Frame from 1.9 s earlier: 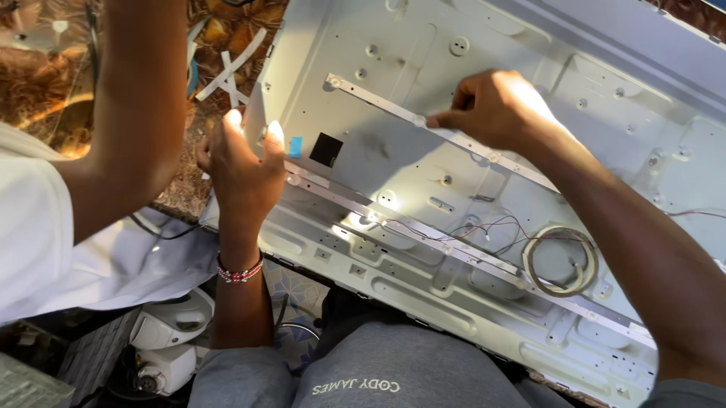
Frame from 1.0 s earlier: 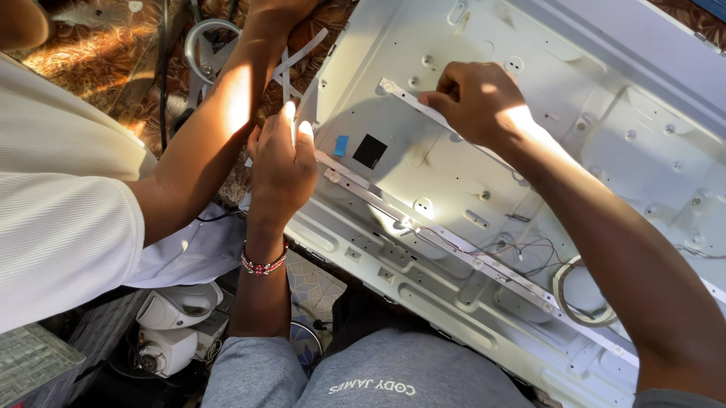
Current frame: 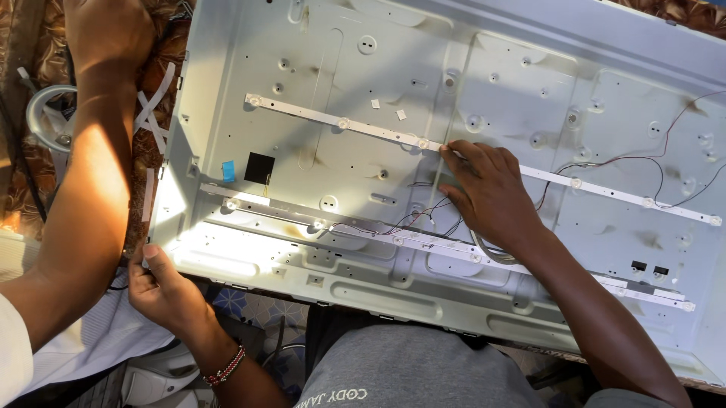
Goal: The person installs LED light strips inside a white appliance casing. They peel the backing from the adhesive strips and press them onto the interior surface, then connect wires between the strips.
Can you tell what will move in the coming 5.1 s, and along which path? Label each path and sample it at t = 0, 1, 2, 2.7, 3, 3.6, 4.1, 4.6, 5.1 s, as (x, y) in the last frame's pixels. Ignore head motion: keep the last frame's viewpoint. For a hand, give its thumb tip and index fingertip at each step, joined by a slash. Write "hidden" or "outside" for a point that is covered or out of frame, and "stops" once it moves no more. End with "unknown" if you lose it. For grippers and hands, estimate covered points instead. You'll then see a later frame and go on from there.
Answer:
roll of double-sided foam tape: (499, 235) (499, 235) (499, 235) (499, 235) (513, 237) (523, 277) (482, 288) (513, 279) (575, 238)
left hand: (147, 247)/(146, 240) (137, 259)/(142, 253) (141, 259)/(142, 250) (176, 288)/(136, 284) (393, 257)/(385, 218) (513, 325)/(518, 276) (481, 311)/(486, 307) (427, 314)/(430, 287) (341, 269)/(339, 248)
right hand: (444, 188)/(444, 151) (451, 161)/(448, 145) (450, 154)/(444, 149) (519, 274)/(522, 246) (509, 277)/(507, 263) (581, 297)/(559, 276) (511, 304)/(506, 273) (556, 289)/(546, 265) (573, 269)/(582, 247)

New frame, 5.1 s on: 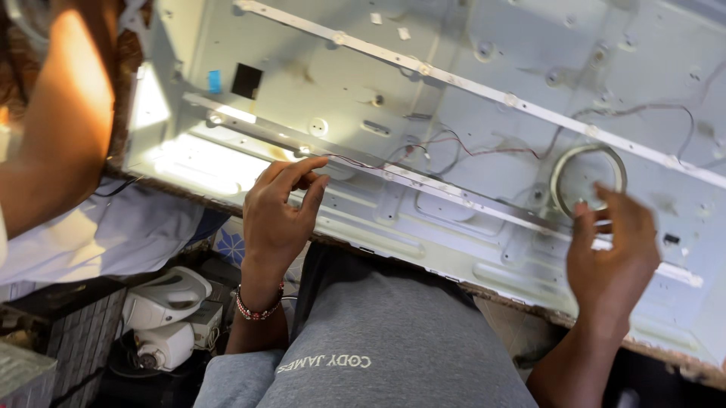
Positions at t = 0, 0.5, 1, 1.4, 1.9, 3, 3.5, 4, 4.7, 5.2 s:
LED strip with taped silver back: (425, 181) (425, 181) (425, 181) (425, 181) (423, 180) (449, 203) (421, 202) (413, 200) (419, 199) (419, 199)
red and black wire harness: (544, 153) (544, 153) (544, 153) (544, 151) hidden (529, 154) stops
white tape backing strip: (230, 111) (230, 111) (230, 111) (230, 111) hidden hidden hidden (265, 177) stops
left hand: (326, 180)/(326, 160) (327, 182)/(325, 160) (247, 195)/(253, 183) (326, 163)/(321, 161) unknown
right hand: (579, 207)/(593, 185) (436, 129)/(434, 121) (444, 130)/(447, 120) (501, 221)/(503, 193) (511, 220)/(519, 195) (560, 238)/(550, 217) (553, 242)/(561, 218) (469, 189)/(477, 178) (302, 179)/(303, 180) (301, 175)/(303, 178)

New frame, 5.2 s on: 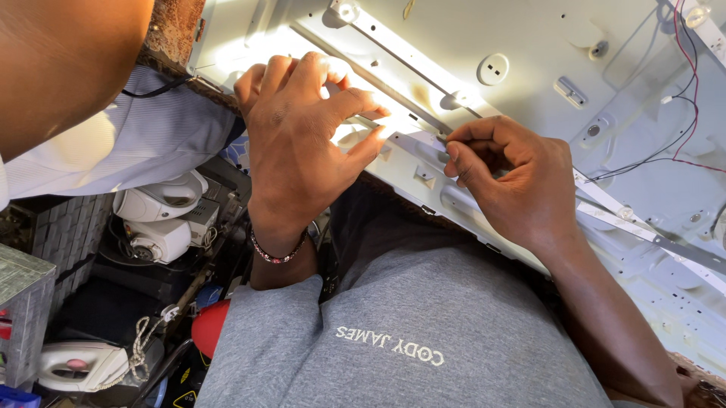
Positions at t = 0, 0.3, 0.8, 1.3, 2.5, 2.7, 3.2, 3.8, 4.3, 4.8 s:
LED strip with taped silver back: (590, 211) (590, 211) (589, 210) (589, 210) (594, 219) (606, 227) (616, 228) (620, 230) (610, 229) (609, 228)
white tape backing strip: (369, 124) (368, 124) (367, 125) (366, 124) outside hidden hidden hidden hidden hidden
small metal blade: (442, 139) (442, 139) (441, 140) (438, 141) (438, 142) (450, 164) (664, 239) (655, 250) (648, 250) (648, 251)
left hand: (382, 127)/(376, 114) (384, 126)/(375, 113) (382, 125)/(374, 114) (384, 128)/(379, 111) (233, 18)/(219, 5) outside (417, 40)/(417, 57) (586, 216)/(606, 203) (584, 213)/(598, 206) (585, 213)/(599, 206)
right hand: (453, 145)/(452, 148) (453, 145)/(451, 146) (452, 144)/(449, 147) (447, 143)/(445, 147) (448, 147)/(449, 148) (463, 171)/(462, 166) (666, 250)/(670, 238) (662, 259)/(658, 254) (657, 259)/(654, 254) (657, 259)/(652, 255)

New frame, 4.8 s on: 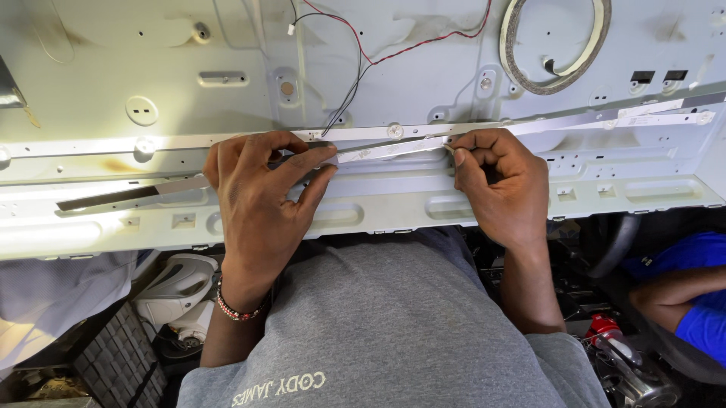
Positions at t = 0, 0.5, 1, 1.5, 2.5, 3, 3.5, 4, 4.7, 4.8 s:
LED strip with taped silver back: (403, 147) (405, 147) (404, 148) (404, 147) (392, 151) (399, 150) (416, 143) (399, 147) (425, 151) (419, 148)
white tape backing strip: (395, 148) (394, 149) (393, 149) (392, 149) (384, 153) (421, 150) (355, 160) outside hidden hidden
small metal blade: (448, 147) (449, 147) (445, 148) (448, 147) (434, 151) (436, 152) (463, 134) (490, 140) (530, 148) (532, 151)
left hand: (331, 163)/(331, 151) (331, 164)/(332, 151) (330, 163)/(332, 155) (331, 163)/(332, 155) (352, 172)/(337, 146) (423, 153)/(423, 145) (359, 158)/(362, 152) outside (408, 171)/(412, 137) (426, 161)/(434, 128)
right hand: (460, 151)/(456, 149) (460, 151)/(455, 148) (458, 149)/(452, 148) (459, 150)/(453, 147) (442, 154)/(439, 150) (450, 153)/(448, 151) (474, 139)/(469, 130) (476, 143)/(470, 133) (542, 158)/(535, 148) (548, 161)/(541, 151)

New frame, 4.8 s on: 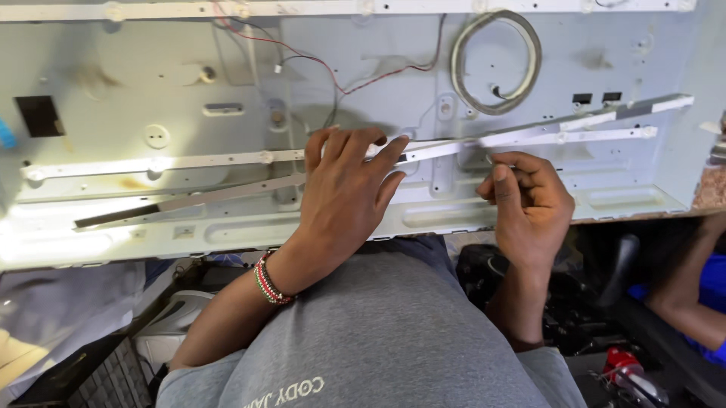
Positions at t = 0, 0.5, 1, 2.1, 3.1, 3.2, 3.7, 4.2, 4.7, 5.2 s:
LED strip with taped silver back: (391, 160) (380, 158) (315, 175) (361, 172) (359, 172) (360, 172) (377, 169) stops
white tape backing strip: (588, 121) (581, 120) (538, 167) (523, 176) (519, 177) (521, 175) (526, 170) (519, 235) (533, 257) outside
small metal blade: (489, 159) (528, 173) (568, 181) (564, 168) (555, 171) (554, 172) (569, 165) (583, 173) (598, 181) (614, 190)
left hand: (399, 172)/(402, 142) (403, 155)/(420, 144) (367, 176)/(380, 163) (530, 163)/(547, 158) (528, 166)/(546, 156) (540, 171)/(551, 157) (562, 168)/(565, 157) (559, 231)/(563, 210) (576, 270)/(580, 254) (615, 182)/(605, 182)
right hand: (502, 166)/(497, 159) (541, 177)/(538, 170) (580, 184)/(580, 185) (568, 169)/(569, 168) (563, 173)/(561, 171) (560, 174)/(561, 172) (575, 170)/(570, 161) (573, 217)/(558, 199) (581, 270)/(559, 263) (623, 199)/(618, 185)

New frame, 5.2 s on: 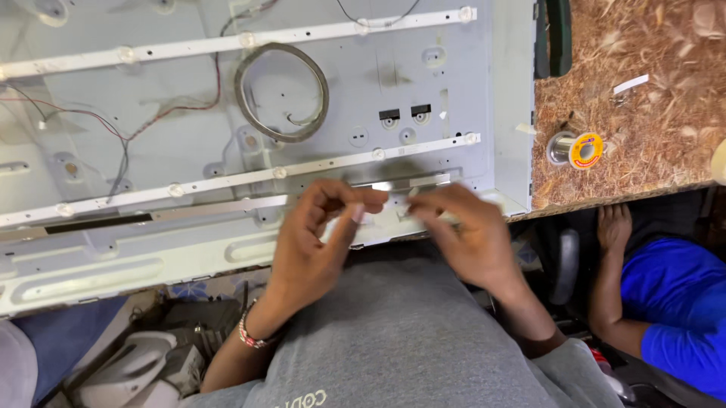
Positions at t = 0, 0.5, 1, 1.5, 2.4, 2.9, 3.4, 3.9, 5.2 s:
LED strip with taped silver back: (153, 215) (170, 218) (173, 215) (171, 215) (173, 216) stops
small metal blade: (406, 209) (456, 180) stops
left hand: (359, 208)/(357, 208) (407, 190)/(403, 180) (404, 185)/(408, 180) (401, 185)/(407, 181) stops
right hand: (415, 217)/(410, 203) (467, 183)/(463, 180) (466, 182)/(458, 182) stops

